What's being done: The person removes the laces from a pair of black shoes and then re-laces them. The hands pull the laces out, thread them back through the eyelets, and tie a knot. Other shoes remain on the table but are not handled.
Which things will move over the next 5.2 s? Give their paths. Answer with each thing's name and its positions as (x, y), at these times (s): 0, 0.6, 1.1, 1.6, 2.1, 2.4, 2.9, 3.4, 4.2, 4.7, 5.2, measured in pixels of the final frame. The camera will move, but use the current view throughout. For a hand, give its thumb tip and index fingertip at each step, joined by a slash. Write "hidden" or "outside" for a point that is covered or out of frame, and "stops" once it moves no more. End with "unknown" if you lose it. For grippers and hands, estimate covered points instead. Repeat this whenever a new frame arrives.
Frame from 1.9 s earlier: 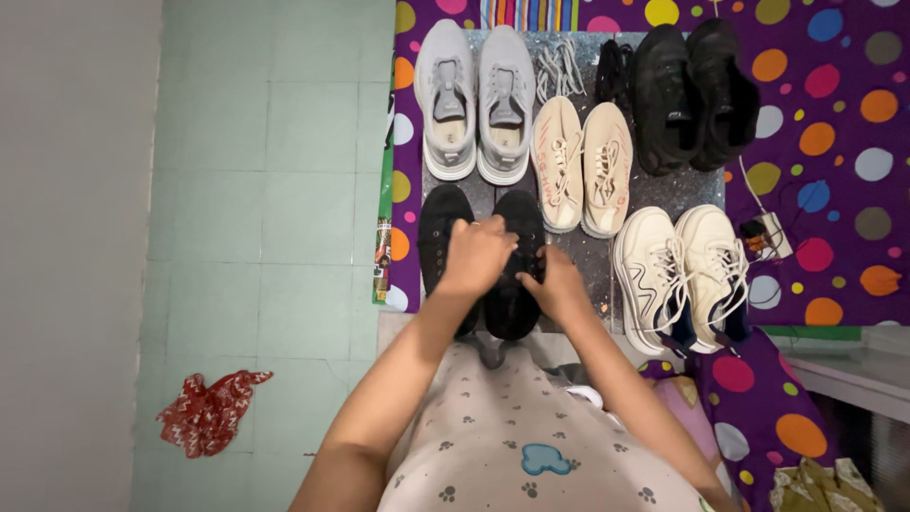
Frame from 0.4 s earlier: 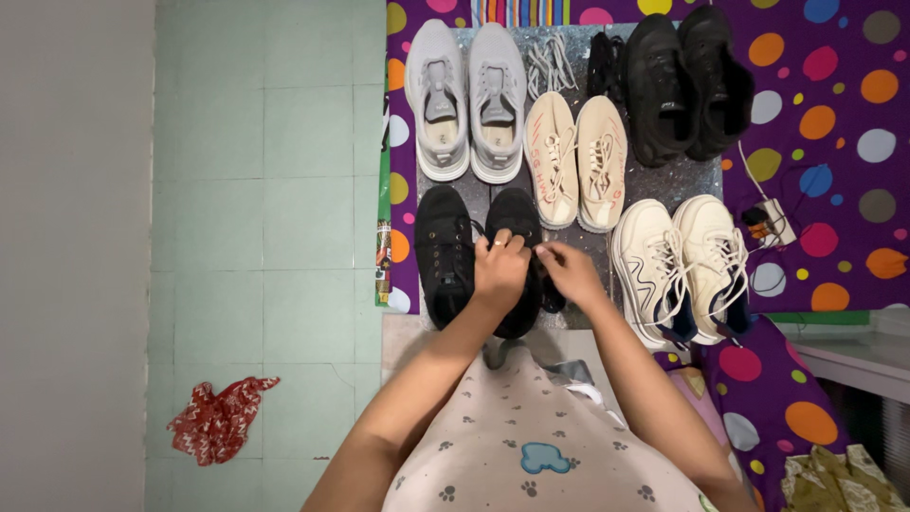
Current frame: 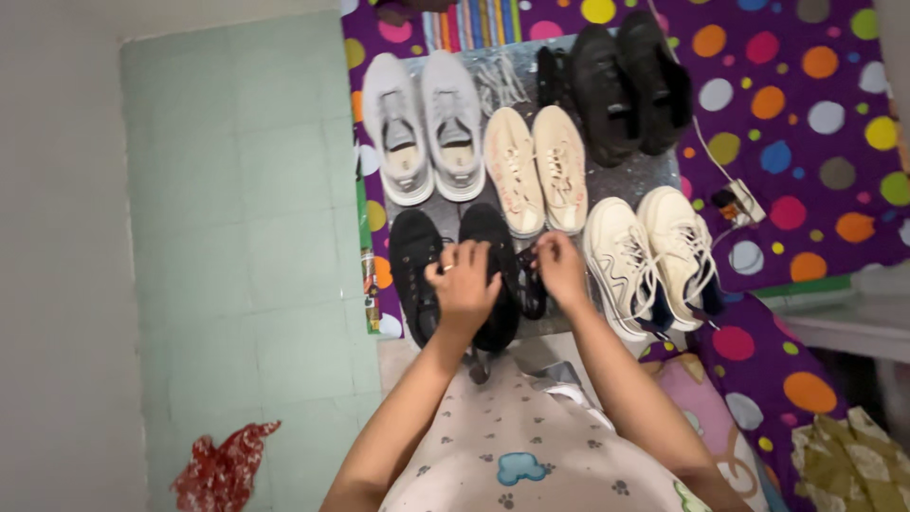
black shoelace: (520, 256) (588, 261) (575, 254) (496, 265) (488, 271) (488, 272) (486, 267) (412, 272) (436, 267) (444, 266) (420, 273)
left hand: (498, 277)/(485, 247) (488, 282)/(467, 255) (497, 292)/(475, 271) (490, 289)/(474, 274) (485, 285)/(474, 276) (485, 287)/(474, 278) (477, 272)/(475, 271) (306, 287)/(308, 285) (384, 275)/(380, 260) (395, 263)/(389, 266) (318, 250)/(316, 270)
right hand: (545, 243)/(542, 243) (750, 260)/(747, 256) (719, 231)/(717, 229) (506, 270)/(505, 265) (496, 273)/(495, 268) (496, 270)/(496, 265) (492, 273)/(493, 261) (492, 284)/(526, 240) (492, 284)/(523, 249) (496, 280)/(514, 258) (501, 278)/(510, 266)

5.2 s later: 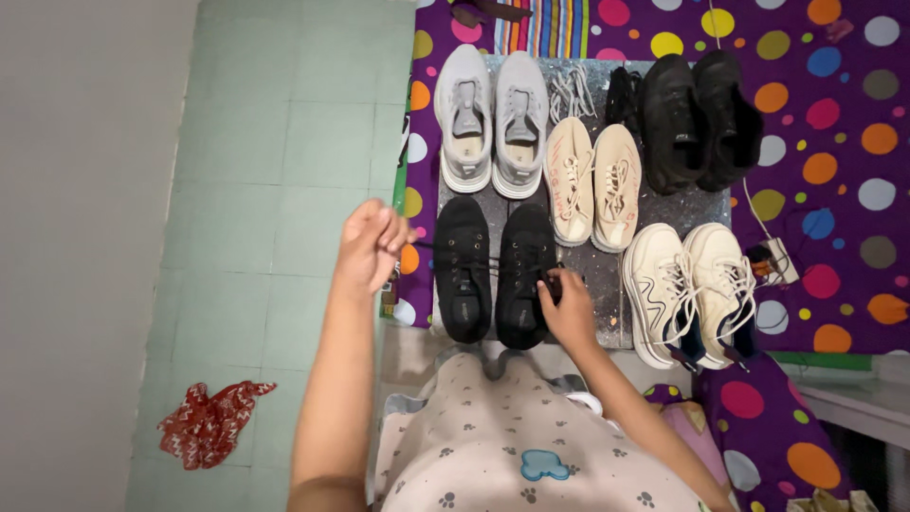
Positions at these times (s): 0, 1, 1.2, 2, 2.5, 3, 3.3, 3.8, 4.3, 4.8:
black shoelace: (476, 257) (538, 276) (539, 277) (596, 272) (627, 280) (566, 270) (526, 279) stops
left hand: (388, 214)/(379, 233) (532, 284)/(533, 278) (533, 279)/(531, 277) (535, 289)/(524, 244) (535, 294)/(518, 257) (531, 299)/(519, 284) (521, 293)/(512, 285) stops
right hand: (541, 284)/(552, 274) (548, 285)/(550, 275) (547, 284)/(549, 274) (668, 271)/(665, 272) (744, 288)/(741, 285) (588, 271)/(592, 266) (534, 288)/(535, 276) (529, 291)/(533, 267) stops

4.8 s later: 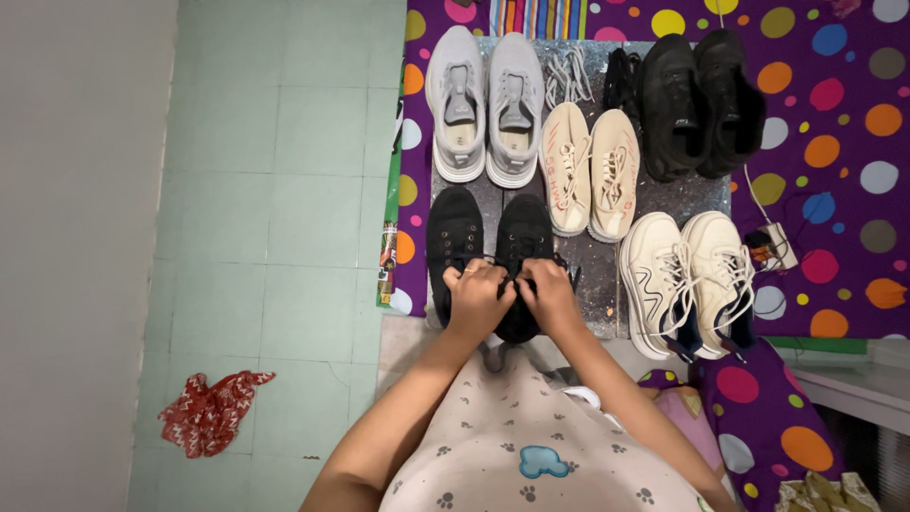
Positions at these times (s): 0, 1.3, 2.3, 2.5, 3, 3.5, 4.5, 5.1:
black shoelace: (518, 270) (516, 265) (485, 260) (488, 252) (517, 206) (519, 182) (531, 268) (534, 263)
left hand: (511, 285)/(503, 279) (505, 270)/(506, 271) (403, 281)/(400, 278) (435, 272)/(439, 269) (501, 233)/(505, 224) (517, 204)/(513, 189) (524, 279)/(521, 275) (530, 277)/(526, 261)
right hand: (520, 283)/(526, 265) (520, 281)/(528, 252) (519, 258)/(517, 245) (498, 253)/(501, 246) (512, 172)/(504, 181) (521, 161)/(511, 160) (535, 281)/(541, 265) (552, 269)/(552, 265)

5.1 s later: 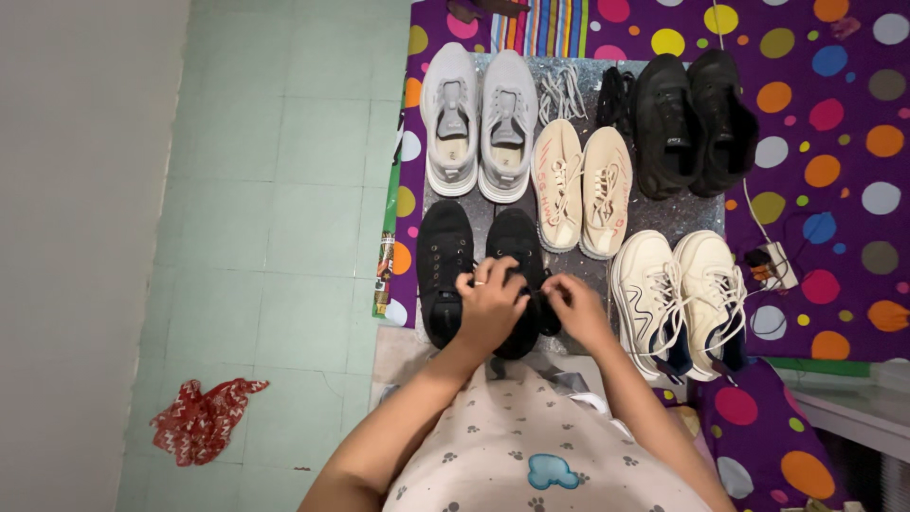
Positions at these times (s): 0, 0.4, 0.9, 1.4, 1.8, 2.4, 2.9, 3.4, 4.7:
black shoelace: (532, 284) (563, 284) (537, 282) (543, 285) (583, 286) (552, 272) (537, 268) (525, 258) (527, 278)
left hand: (527, 299)/(522, 283) (518, 299)/(507, 260) (531, 296)/(533, 276) (532, 299)/(532, 279) (519, 299)/(514, 265) (517, 286)/(503, 289) (522, 259)/(520, 270) (540, 275)/(542, 271) (496, 288)/(485, 282)
right hand: (549, 290)/(549, 286) (656, 289)/(651, 287) (543, 292)/(546, 283) (565, 291)/(562, 296) (636, 280)/(635, 286) (585, 279)/(586, 280) (559, 266)/(552, 274) (533, 260)/(530, 252) (583, 259)/(586, 261)

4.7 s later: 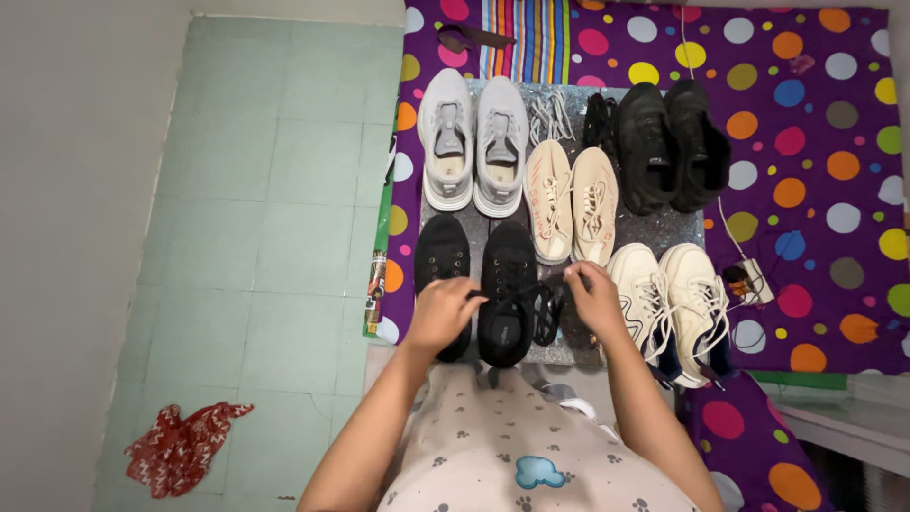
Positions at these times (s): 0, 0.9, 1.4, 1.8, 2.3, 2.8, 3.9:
left hand: (484, 299)/(474, 293) (504, 299)/(495, 296) (510, 274)/(511, 281) (534, 283)/(515, 280) (516, 277)/(511, 284) (520, 304)/(513, 296) (503, 324)/(506, 315)
right hand: (568, 272)/(571, 275) (534, 302)/(532, 301) (533, 278)/(520, 281) (529, 289)/(521, 282) (520, 290)/(520, 287) (524, 281)/(521, 291) (530, 271)/(529, 272)

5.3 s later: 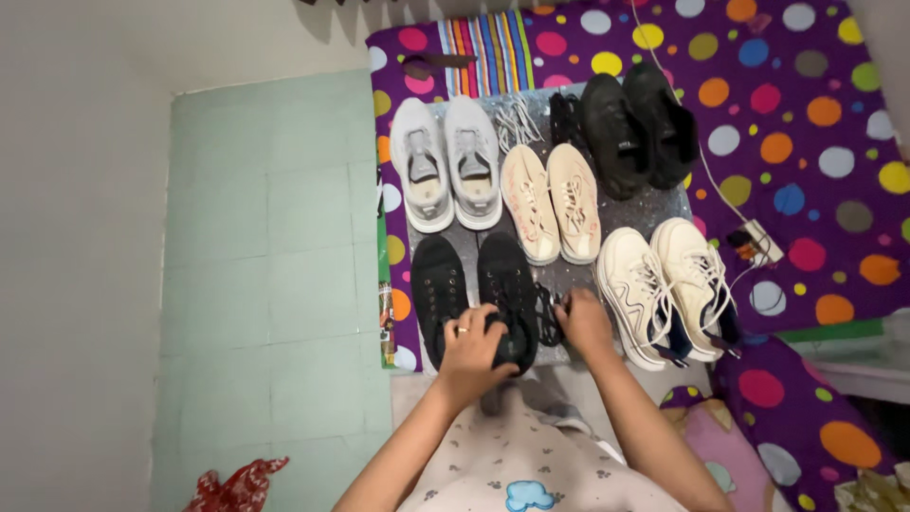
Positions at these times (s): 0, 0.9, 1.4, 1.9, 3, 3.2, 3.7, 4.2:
black shoelace: (546, 316) (572, 302) (571, 304) (531, 285) (394, 198) (376, 158) (412, 188) (411, 194)
left hand: (512, 373)/(504, 332) (567, 294)/(566, 284) (549, 288)/(565, 275) (500, 259)/(512, 256) (212, 112)/(231, 114) (263, 108)/(275, 106) (464, 298)/(469, 285) (459, 282)/(448, 278)
right hand: (557, 308)/(567, 303) (572, 296)/(572, 291) (573, 299)/(571, 297) (547, 299)/(542, 307) (545, 236)/(542, 253) (528, 142)/(540, 120) (482, 287)/(481, 295) (477, 278)/(479, 279)

